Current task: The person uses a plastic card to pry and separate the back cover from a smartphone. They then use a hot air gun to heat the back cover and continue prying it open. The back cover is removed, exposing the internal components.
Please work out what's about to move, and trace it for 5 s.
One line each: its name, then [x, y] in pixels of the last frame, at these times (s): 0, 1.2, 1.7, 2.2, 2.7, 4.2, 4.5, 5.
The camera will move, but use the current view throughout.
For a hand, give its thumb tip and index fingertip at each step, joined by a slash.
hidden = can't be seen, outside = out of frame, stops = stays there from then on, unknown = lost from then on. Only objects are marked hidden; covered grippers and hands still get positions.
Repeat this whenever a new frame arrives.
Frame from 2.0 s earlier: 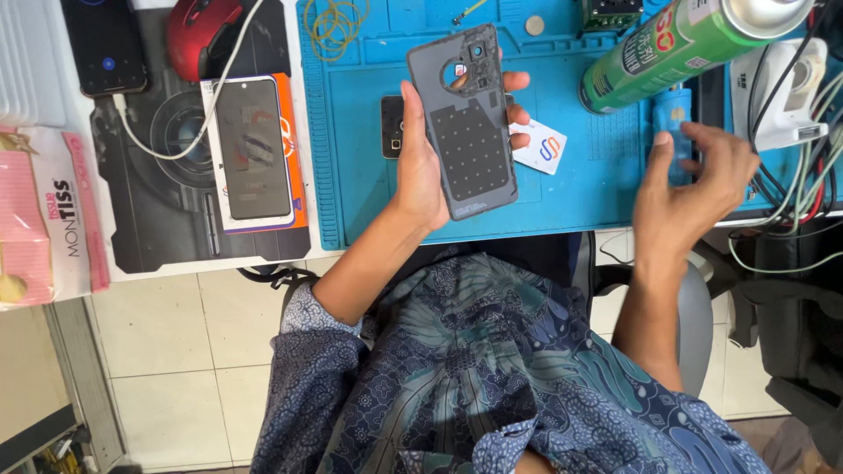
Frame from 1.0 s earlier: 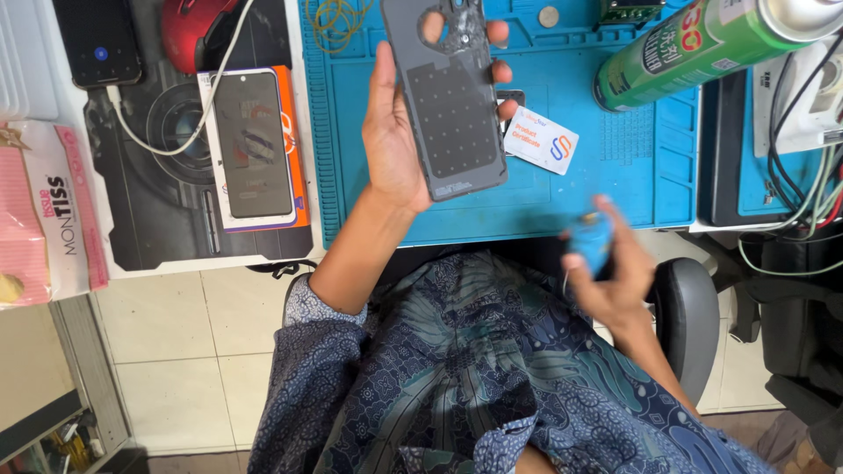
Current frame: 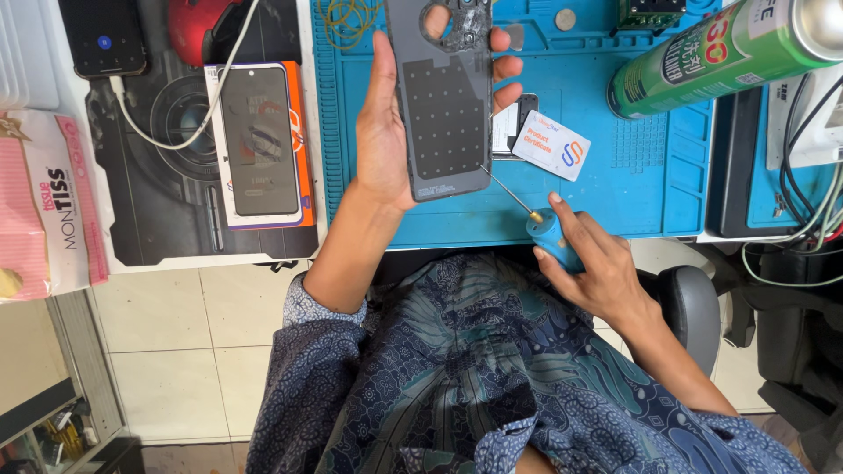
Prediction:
left hand: [371, 38]/[453, 25] [407, 49]/[498, 33] [422, 58]/[499, 27] [430, 58]/[511, 43] [442, 63]/[522, 57] [449, 159]/[482, 115] [381, 54]/[410, 13] [379, 13]/outside
right hand: [540, 249]/[557, 192] [554, 216]/[582, 154] [557, 199]/[590, 132] [564, 190]/[602, 122] [606, 166]/[659, 106] [505, 132]/[521, 59] [535, 127]/[573, 68] [579, 100]/[645, 65]

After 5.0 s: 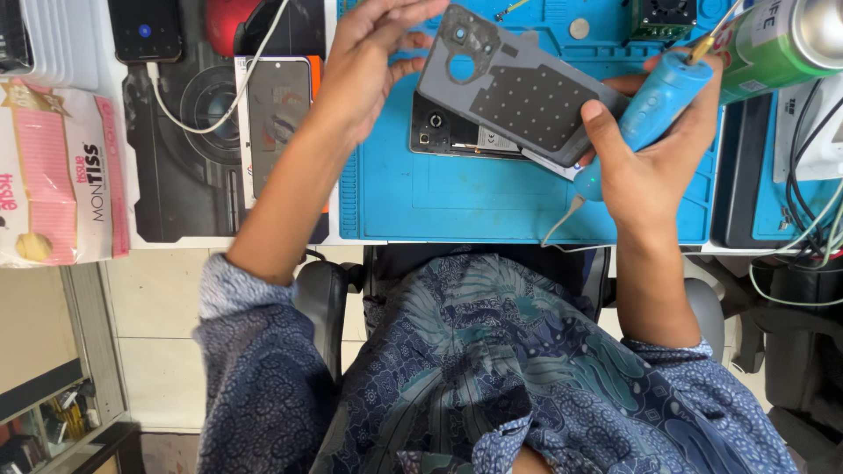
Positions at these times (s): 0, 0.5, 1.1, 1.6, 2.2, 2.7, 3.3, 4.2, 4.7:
left hand: [403, 18]/[425, 4] [434, 13]/[468, 1] [477, 78]/[493, 36] [474, 88]/[482, 59] [463, 88]/[477, 43] [417, 14]/[410, 13] [511, 113]/[472, 37] [445, 66]/[400, 9] [461, 88]/[412, 31]
right hand: [588, 106]/[652, 75] [588, 94]/[662, 69] [599, 89]/[673, 73] [603, 90]/[678, 71] [600, 90]/[674, 70] [608, 97]/[687, 67] [553, 117]/[621, 101] [488, 199]/[517, 131] [474, 202]/[504, 133]

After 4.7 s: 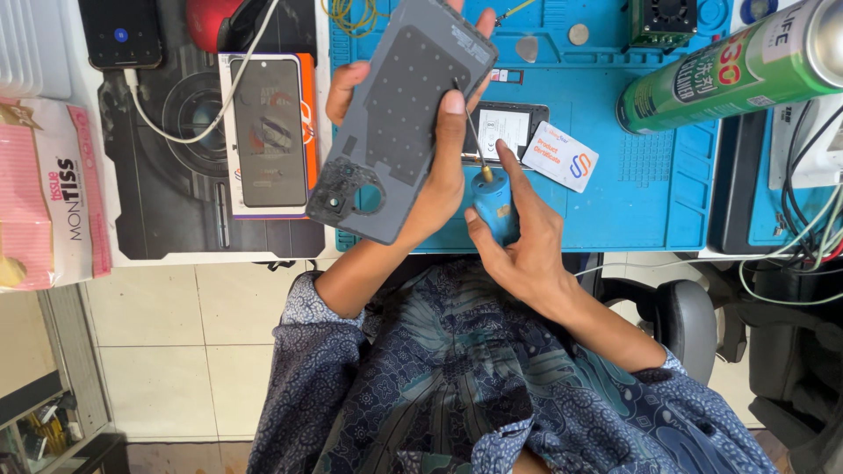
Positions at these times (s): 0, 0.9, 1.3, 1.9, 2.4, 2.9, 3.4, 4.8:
left hand: [464, 100]/[412, 39] [465, 96]/[409, 59] [458, 99]/[411, 27] [457, 98]/[440, 13] [469, 116]/[463, 34] [453, 142]/[475, 77] [486, 195]/[499, 73] [472, 115]/[322, 48]
right hand: [475, 212]/[506, 142] [502, 191]/[537, 114] [531, 177]/[564, 100] [543, 181]/[569, 104] [548, 169]/[576, 92] [564, 154]/[603, 79] [548, 128]/[603, 83] [496, 197]/[544, 130]

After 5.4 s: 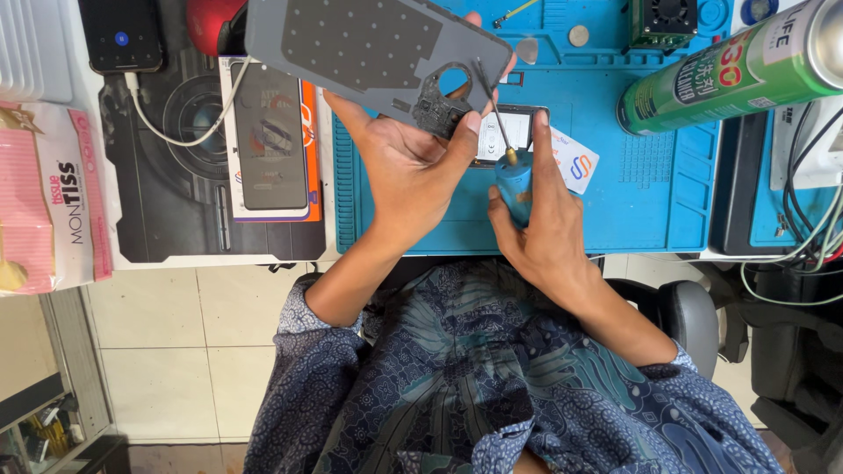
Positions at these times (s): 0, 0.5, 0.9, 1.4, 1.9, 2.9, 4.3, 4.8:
left hand: [470, 108]/[313, 57] [461, 118]/[323, 56] [461, 117]/[365, 44] [489, 123]/[435, 55] [478, 114]/[465, 77] [505, 140]/[466, 57] [487, 122]/[473, 110] [491, 123]/[486, 85]
right hand: [498, 192]/[551, 121] [505, 186]/[556, 110] [512, 182]/[564, 105] [498, 205]/[538, 132] [522, 197]/[564, 123] [513, 207]/[543, 139] [528, 202]/[575, 122] [528, 194]/[572, 119]

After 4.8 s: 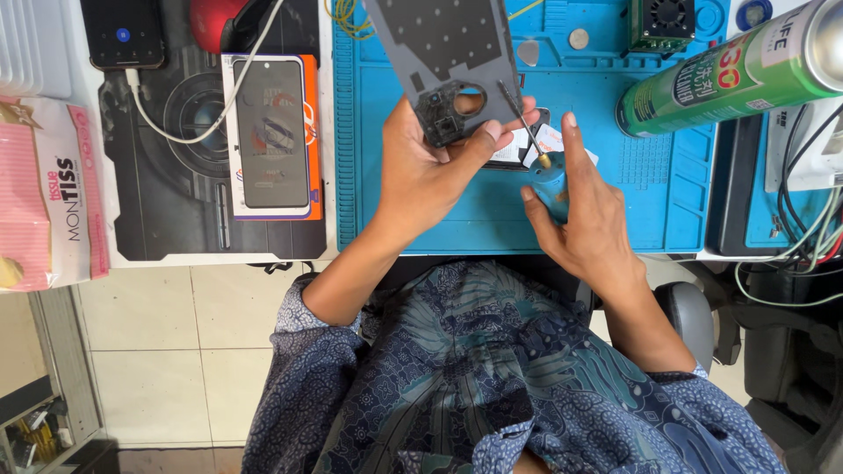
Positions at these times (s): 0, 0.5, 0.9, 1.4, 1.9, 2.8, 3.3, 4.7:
left hand: [496, 120]/[491, 83] [498, 126]/[493, 101] [497, 140]/[503, 128] [504, 124]/[513, 113] [500, 129]/[516, 93] [495, 140]/[512, 94] [493, 145]/[517, 90] [465, 110]/[506, 59]
right hand: [529, 192]/[575, 117] [530, 193]/[573, 124] [540, 189]/[586, 117] [532, 197]/[575, 126] [536, 194]/[580, 123] [549, 178]/[598, 105] [559, 165]/[612, 95] [523, 169]/[563, 83]

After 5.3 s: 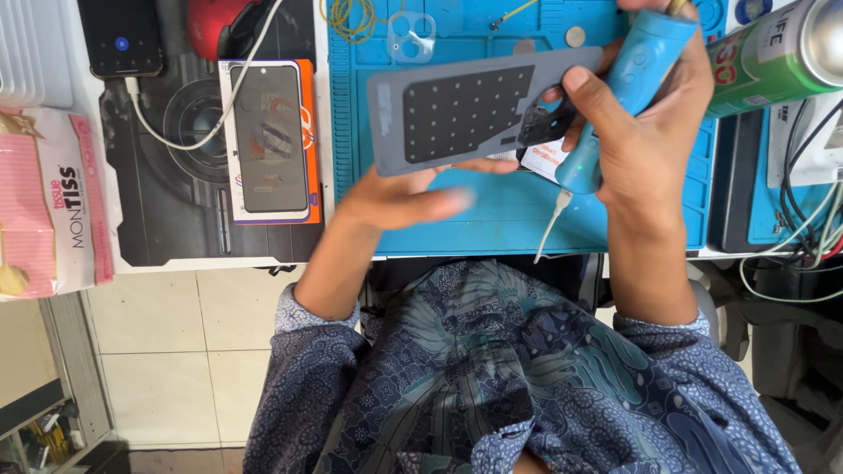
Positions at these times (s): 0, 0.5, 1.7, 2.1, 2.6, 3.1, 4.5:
left hand: [451, 190]/[485, 100] [502, 204]/[529, 189] [483, 130]/[489, 82] [481, 130]/[485, 80] [488, 135]/[496, 90] [488, 127]/[491, 82] [474, 113]/[468, 77]
right hand: [570, 73]/[626, 6] [506, 150]/[511, 59] [524, 213]/[549, 131] [522, 221]/[546, 136] [522, 212]/[546, 128] [525, 214]/[552, 131] [539, 236]/[566, 156]

